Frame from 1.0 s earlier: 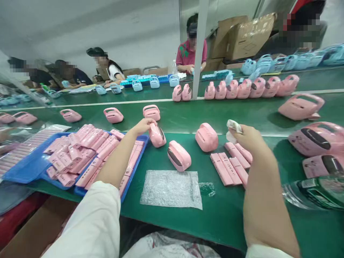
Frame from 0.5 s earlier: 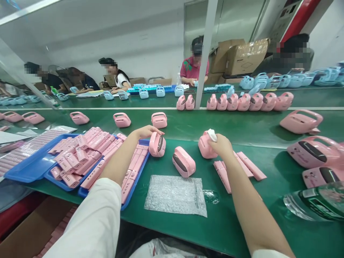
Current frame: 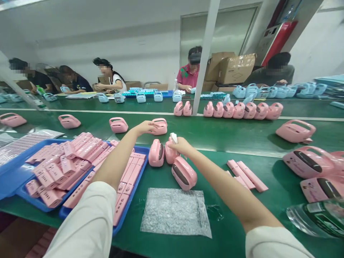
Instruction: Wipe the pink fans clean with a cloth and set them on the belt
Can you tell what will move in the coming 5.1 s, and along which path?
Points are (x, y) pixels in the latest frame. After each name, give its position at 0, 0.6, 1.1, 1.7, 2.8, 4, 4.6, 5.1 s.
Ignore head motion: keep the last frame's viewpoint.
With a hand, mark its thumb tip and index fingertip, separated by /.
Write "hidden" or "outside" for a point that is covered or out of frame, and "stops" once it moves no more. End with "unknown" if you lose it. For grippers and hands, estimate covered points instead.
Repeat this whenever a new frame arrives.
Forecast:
white cloth: (174, 138) (190, 171) (190, 144) (196, 180) (212, 185) (144, 175) (169, 174) (231, 199)
pink fan with handle: (184, 173) (183, 176) (188, 153) (191, 151) stops
pink fan with handle: (159, 127) (161, 126) (162, 130) (175, 208) (195, 228) (124, 185) (78, 206) (224, 254)
left hand: (157, 130)/(159, 127) (160, 124)/(158, 122) (157, 117)/(166, 114) (177, 185)/(185, 182) (187, 238)/(186, 201) (130, 181)/(149, 176) (103, 194)/(131, 199) (216, 253)/(184, 179)
right hand: (168, 144)/(172, 145) (195, 175)/(187, 164) (192, 148)/(190, 139) (194, 177)/(195, 181) (225, 187)/(199, 176) (148, 188)/(140, 173) (170, 161)/(173, 165) (230, 194)/(220, 193)

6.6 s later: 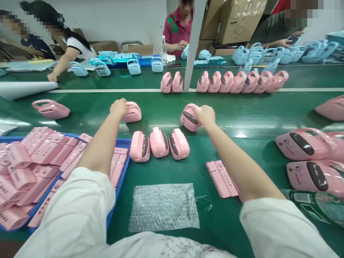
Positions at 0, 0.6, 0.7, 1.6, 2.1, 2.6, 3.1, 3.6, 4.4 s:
white cloth: hidden (220, 183) (220, 177) (220, 141) (197, 171) (168, 190) (186, 176) (200, 178) (173, 213)
pink fan with handle: (191, 118) (196, 139) stops
pink fan with handle: (131, 112) (110, 169) (120, 209) (154, 204) (157, 194) (163, 190) (178, 201) (179, 193) (174, 185)
small pink microphone: (226, 178) (226, 178) (226, 178) (217, 128) (242, 146) stops
left hand: (132, 107)/(127, 105) (112, 145)/(113, 138) (126, 181)/(129, 178) (141, 202)/(149, 186) (160, 216)/(153, 185) (170, 213)/(160, 183) (180, 225)/(171, 188) (182, 213)/(173, 182) (155, 185)/(174, 192)
right hand: (190, 107)/(196, 116) (212, 182)/(221, 181) (215, 190)/(223, 188) (216, 134)/(219, 134) (194, 169)/(195, 157) (170, 207)/(160, 191) (197, 185)/(186, 169) (213, 175)/(198, 162) (176, 234)/(163, 232)

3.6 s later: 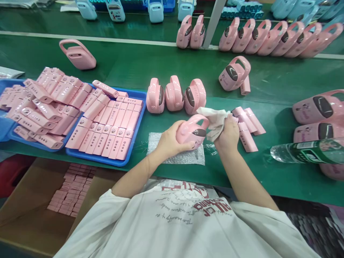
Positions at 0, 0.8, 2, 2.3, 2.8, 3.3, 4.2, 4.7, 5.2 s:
white cloth: (214, 122) (189, 141) (201, 162) (224, 129) (229, 124) (184, 71) (220, 128) (181, 156) (198, 146)
pink fan with handle: (192, 132) (189, 125) (193, 135) (181, 134) (160, 43) (167, 62) stops
pink fan with handle: (78, 55) (78, 55) (78, 55) (78, 55) (78, 55) (78, 55) (166, 123) (174, 144) (174, 144)
small pink microphone: (233, 127) (233, 127) (233, 127) (233, 127) (226, 111) (180, 70) stops
left hand: (195, 145)/(187, 125) (172, 123)/(189, 130) (195, 128)/(197, 121) (193, 129)/(187, 121) (164, 50)/(157, 43) (146, 49)/(143, 49) (167, 107)/(169, 113) (174, 149)/(185, 138) (165, 146)/(171, 131)
right hand: (230, 114)/(213, 109) (189, 155)/(180, 151) (196, 127)/(187, 136) (215, 131)/(221, 126) (225, 120)/(228, 113) (177, 65)/(179, 69) (223, 113)/(221, 125) (177, 168)/(180, 148) (204, 147)/(196, 137)

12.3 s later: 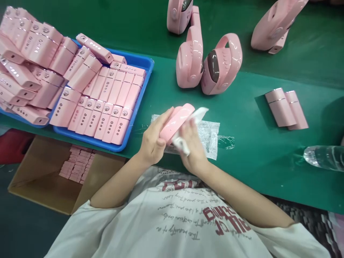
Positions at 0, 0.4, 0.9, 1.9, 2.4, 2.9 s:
white cloth: (187, 133) (215, 107) (172, 125) hidden outside hidden
pink fan with handle: (175, 125) (179, 126) (170, 133) (168, 123) (172, 126) (172, 126)
clear plastic bottle with green label: hidden hidden hidden outside (313, 126) (299, 41)
left hand: (162, 141)/(176, 110) (183, 146)/(174, 111) (183, 143)/(175, 112) (166, 143)/(170, 114) unknown
right hand: (173, 152)/(176, 132) (209, 123)/(207, 93) (175, 139)/(159, 122) outside outside unknown

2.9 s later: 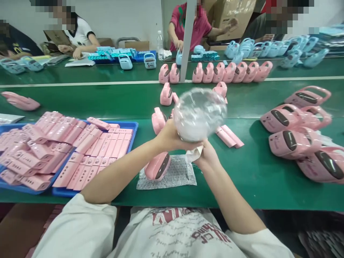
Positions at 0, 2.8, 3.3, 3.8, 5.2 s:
white cloth: hidden (165, 149) (152, 163) (154, 162) (162, 154)
pink fan with handle: (157, 166) (164, 164) (163, 169) (161, 175) (158, 164)
clear plastic bottle with green label: (199, 115) (224, 158) stops
left hand: (202, 144)/(199, 126) (168, 176)/(155, 159) unknown

